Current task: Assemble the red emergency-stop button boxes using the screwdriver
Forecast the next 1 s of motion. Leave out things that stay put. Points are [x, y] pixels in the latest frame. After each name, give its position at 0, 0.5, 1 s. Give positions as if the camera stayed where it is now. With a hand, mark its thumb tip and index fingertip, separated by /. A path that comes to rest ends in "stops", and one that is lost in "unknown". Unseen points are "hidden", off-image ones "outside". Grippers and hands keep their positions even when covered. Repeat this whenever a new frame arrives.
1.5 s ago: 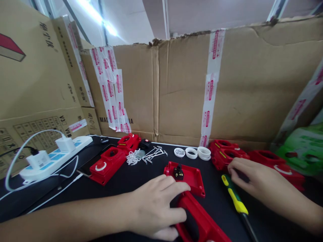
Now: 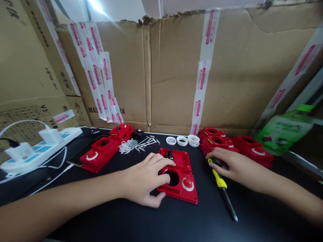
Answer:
left hand: [163, 192]/[165, 185] [165, 191]/[174, 179] [163, 190]/[174, 176]
right hand: [209, 163]/[206, 162] [209, 149]/[207, 150] [193, 143]/[192, 138]

